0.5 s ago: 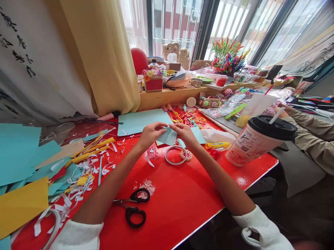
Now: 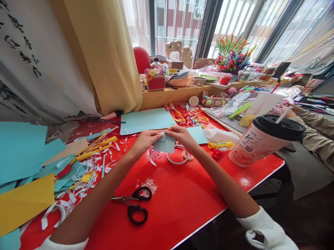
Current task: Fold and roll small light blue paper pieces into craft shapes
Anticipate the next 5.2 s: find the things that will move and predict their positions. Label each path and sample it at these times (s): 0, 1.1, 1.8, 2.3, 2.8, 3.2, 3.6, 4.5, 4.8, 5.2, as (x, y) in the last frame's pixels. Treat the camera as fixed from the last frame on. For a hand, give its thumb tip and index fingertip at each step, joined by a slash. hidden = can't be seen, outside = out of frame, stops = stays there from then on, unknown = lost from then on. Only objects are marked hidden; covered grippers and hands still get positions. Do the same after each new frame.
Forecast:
small light blue folded paper: (165, 144) (154, 157) (151, 157) (151, 158) (151, 164) (151, 163) (151, 157) (147, 153) stops
left hand: (165, 134)/(164, 139) (152, 149)/(148, 155) (151, 147)/(147, 153) (151, 148)/(149, 153) (151, 148)/(150, 153) (151, 147)/(149, 153) (151, 147)/(150, 149) (148, 144)/(149, 139) (149, 144)/(151, 140) (150, 145)/(151, 143)
right hand: (166, 132)/(166, 135) (156, 137)/(158, 150) (152, 147)/(152, 154) (152, 150)/(157, 155) (149, 156)/(155, 160) (150, 156)/(156, 160) (152, 151)/(152, 151) (155, 145)/(155, 143) (156, 144)/(157, 144) (154, 144)/(151, 145)

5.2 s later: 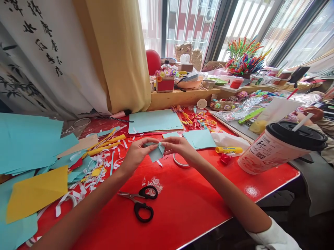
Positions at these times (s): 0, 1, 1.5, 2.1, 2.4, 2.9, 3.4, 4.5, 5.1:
small light blue folded paper: (156, 151) (159, 155) (159, 159) (161, 158) (160, 156) (162, 156) (161, 158) (166, 159) (162, 148)
left hand: (159, 145)/(160, 143) (159, 147)/(160, 151) (159, 148)/(158, 154) (160, 152)/(161, 155) (160, 148)/(160, 153) (161, 151)/(163, 151) (162, 151)/(161, 153) (165, 154)/(164, 158) (159, 147)/(156, 144)
right hand: (163, 144)/(160, 145) (162, 147)/(162, 149) (162, 151)/(163, 153) (163, 145)/(163, 150) (163, 147)/(162, 150) (162, 148)/(162, 148) (163, 148)/(161, 148) (162, 146)/(161, 148) (161, 151)/(162, 149)

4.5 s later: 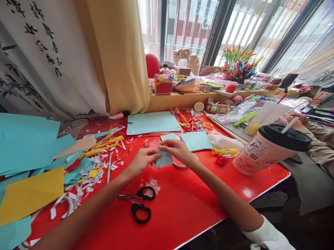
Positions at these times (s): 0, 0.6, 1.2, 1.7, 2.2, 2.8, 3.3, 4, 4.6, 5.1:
small light blue folded paper: (164, 159) (161, 149) (162, 155) (160, 161) (160, 163) (162, 165) (161, 164) (157, 164) (150, 156) (156, 153)
left hand: (163, 154)/(162, 158) (157, 147)/(155, 145) (156, 147)/(159, 144) (157, 148)/(158, 150) (157, 149)/(157, 150) (155, 149)/(155, 151) (157, 148)/(156, 152) (154, 150)/(151, 154) (148, 144)/(147, 149) (153, 140)/(153, 138)
right hand: (160, 147)/(159, 149) (159, 152)/(160, 150) (160, 149)/(155, 150) (159, 153)/(158, 162) (156, 159)/(160, 164) (159, 158)/(153, 161) (154, 157)/(152, 160) (152, 162)/(158, 166) (154, 162)/(152, 166) (156, 152)/(156, 156)

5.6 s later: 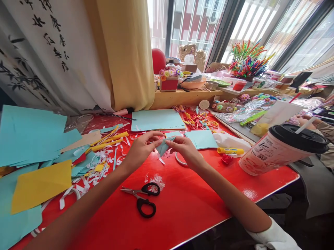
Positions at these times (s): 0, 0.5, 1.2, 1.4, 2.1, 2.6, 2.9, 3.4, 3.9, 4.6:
small light blue folded paper: (163, 147) (160, 143) (163, 138) (161, 137) (157, 142) (155, 148) (156, 154) (168, 142) (164, 139) (165, 138)
left hand: (164, 141)/(165, 137) (163, 138)/(162, 137) (163, 140)/(162, 138) (163, 141)/(161, 147) (163, 144)/(160, 149) (142, 128)/(144, 128) (157, 144)/(158, 140) (165, 146)/(163, 143) (160, 147)/(164, 146) (163, 142)/(161, 143)
right hand: (167, 141)/(166, 145) (167, 142)/(167, 145) (164, 146)/(162, 152) (162, 151)/(160, 155) (159, 157)/(162, 162) (162, 159)/(164, 164) (166, 160)/(168, 166) (168, 141)/(167, 145) (168, 146)/(164, 142) (166, 146)/(166, 142)

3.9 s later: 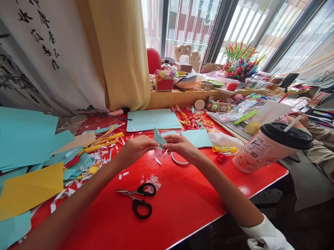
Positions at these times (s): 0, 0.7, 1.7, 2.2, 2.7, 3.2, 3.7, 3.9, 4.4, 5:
left hand: (155, 148)/(160, 146) (158, 142)/(156, 143) (158, 143)/(157, 144) (159, 144)/(158, 145) (160, 144)/(158, 143) (157, 141)/(153, 146) (157, 143)/(155, 146) (157, 143)/(155, 146) (158, 142)/(161, 142) (158, 146)/(159, 135)
right hand: (163, 146)/(159, 142) (161, 146)/(161, 142) (161, 147)/(162, 143) (160, 148)/(159, 145) (159, 151)/(159, 139) (162, 140)/(158, 142) (165, 143)/(159, 136) (164, 147)/(158, 145) (162, 145)/(159, 145) (163, 141)/(163, 141)

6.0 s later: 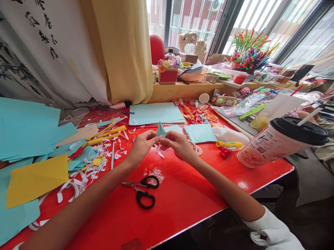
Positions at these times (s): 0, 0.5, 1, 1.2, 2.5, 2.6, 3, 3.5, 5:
small light blue folded paper: (160, 131) (159, 134) (158, 135) (157, 134) (160, 140) (161, 139) (163, 139) stops
left hand: (164, 136)/(163, 140) (162, 136)/(160, 141) (161, 135)/(160, 141) (161, 134)/(159, 141) (159, 134)/(158, 134) (158, 134)/(159, 132) (157, 136)/(160, 132) (161, 140)/(163, 135) (162, 137)/(162, 143)
right hand: (161, 139)/(164, 141) (162, 139)/(163, 143) (165, 135)/(164, 145) (163, 136)/(163, 145) (162, 140)/(163, 143) (163, 139)/(163, 140) (166, 138)/(162, 134) (166, 138)/(164, 134) (164, 137)/(163, 140)

